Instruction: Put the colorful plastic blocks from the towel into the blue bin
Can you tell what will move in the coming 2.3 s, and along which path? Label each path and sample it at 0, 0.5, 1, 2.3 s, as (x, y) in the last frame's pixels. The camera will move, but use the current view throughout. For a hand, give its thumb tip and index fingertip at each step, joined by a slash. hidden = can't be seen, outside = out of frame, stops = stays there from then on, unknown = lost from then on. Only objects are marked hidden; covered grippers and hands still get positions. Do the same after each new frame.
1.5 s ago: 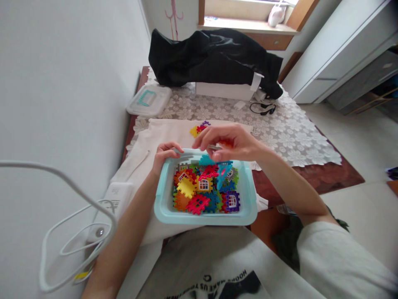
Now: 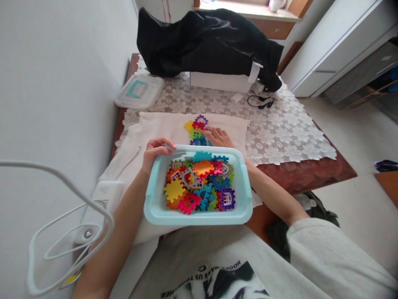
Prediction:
teal and red plastic blocks: hidden hidden (239, 135) (190, 165)
purple window block: (195, 143) (195, 143) (195, 143) (209, 134)
right hand: (205, 144)/(200, 132) (208, 149)/(199, 136) (246, 120)/(228, 123) (208, 140)/(208, 132)

